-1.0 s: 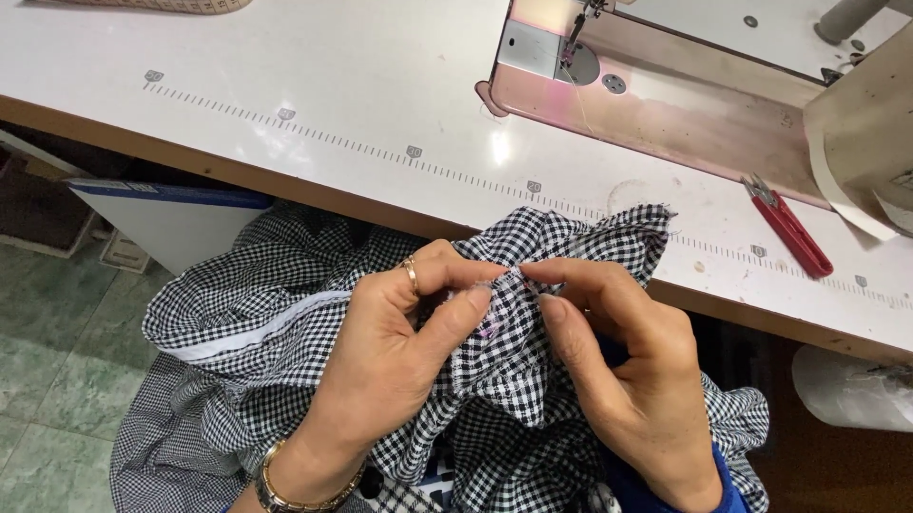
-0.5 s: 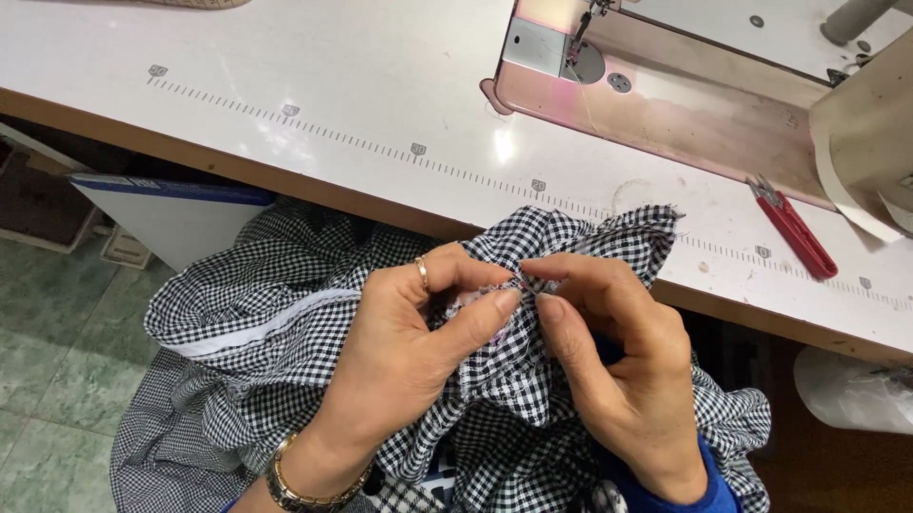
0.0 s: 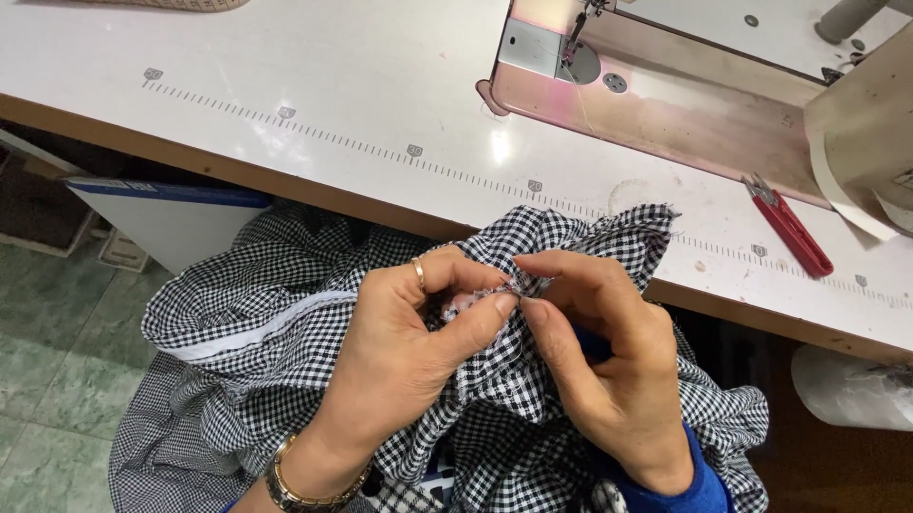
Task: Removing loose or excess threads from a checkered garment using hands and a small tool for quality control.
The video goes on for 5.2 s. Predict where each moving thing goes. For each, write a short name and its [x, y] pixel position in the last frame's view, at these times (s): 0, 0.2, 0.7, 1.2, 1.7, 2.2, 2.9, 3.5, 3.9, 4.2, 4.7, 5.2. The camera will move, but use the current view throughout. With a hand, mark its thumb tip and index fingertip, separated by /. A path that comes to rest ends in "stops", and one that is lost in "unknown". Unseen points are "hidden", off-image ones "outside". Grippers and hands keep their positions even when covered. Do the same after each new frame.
black and white checkered garment: [451, 366] [451, 366] [449, 366] [450, 369] [445, 364] [482, 365] [482, 365] [479, 365] [472, 358] [472, 358] [462, 370] [460, 371]
blue seam ripper: hidden hidden [589, 296] [742, 253] [703, 262] [712, 270] [728, 285] [778, 265] [709, 259] [672, 262] [627, 270] [631, 278]
bunch of loose pale threads: hidden hidden hidden [672, 259] [621, 251] [654, 248] [628, 239] [609, 232] [555, 228] [498, 224] [477, 226] [460, 228]
left hand: [507, 299]/[511, 296] [507, 297]/[511, 297] [526, 317]/[523, 315] [500, 296]/[491, 303] [508, 303]/[507, 278] [658, 322]/[659, 180] [568, 202]/[562, 203] [603, 244]/[599, 246] [510, 192]/[504, 202] [495, 189]/[496, 216] [464, 180]/[460, 202] [524, 249]/[506, 266]
right hand: [530, 302]/[526, 265] [552, 305]/[539, 279] [548, 294]/[557, 292] [703, 245]/[727, 245] [660, 246]/[670, 247] [694, 256]/[638, 204] [692, 277]/[649, 238] [744, 270]/[686, 232] [736, 240]/[652, 245] [667, 270]/[632, 255] [574, 266]/[573, 260] [581, 273]/[578, 270]

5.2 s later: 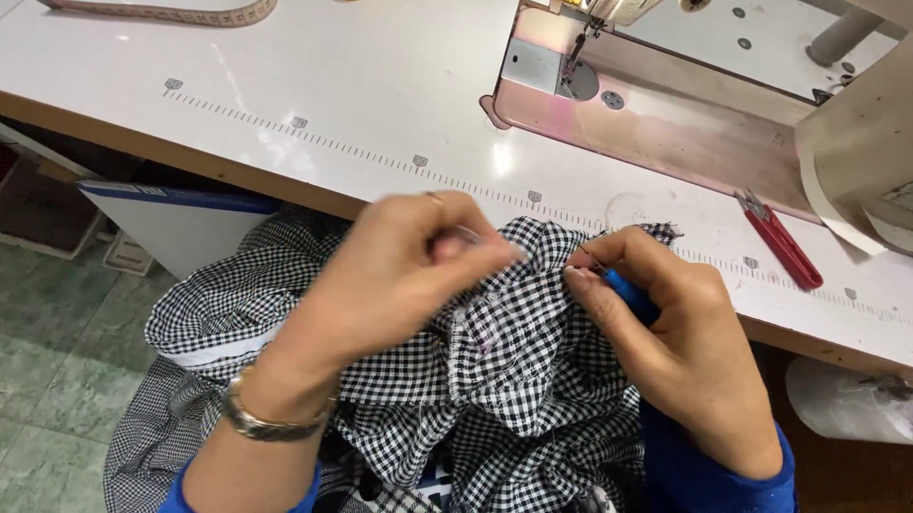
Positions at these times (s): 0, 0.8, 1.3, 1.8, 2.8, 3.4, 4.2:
black and white checkered garment: [456, 373] [458, 374] [454, 372] [459, 371] [455, 370] [445, 353] [468, 365]
blue seam ripper: [622, 286] [636, 288] [631, 286] [630, 285] [626, 285] [678, 236] [723, 193]
bunch of loose pale threads: [459, 237] [414, 236] [412, 247] [436, 287] [420, 286] [405, 249] [411, 254]
left hand: [520, 257]/[503, 273] [466, 246]/[460, 254] [456, 259]/[460, 271] [488, 318]/[478, 305] [478, 301]/[461, 312] [452, 253]/[447, 272] [455, 251]/[451, 273]
right hand: [574, 281]/[572, 279] [586, 280]/[584, 281] [582, 281]/[582, 283] [580, 276]/[580, 280] [577, 280]/[575, 282] [700, 212]/[665, 208] [771, 228]/[766, 202]

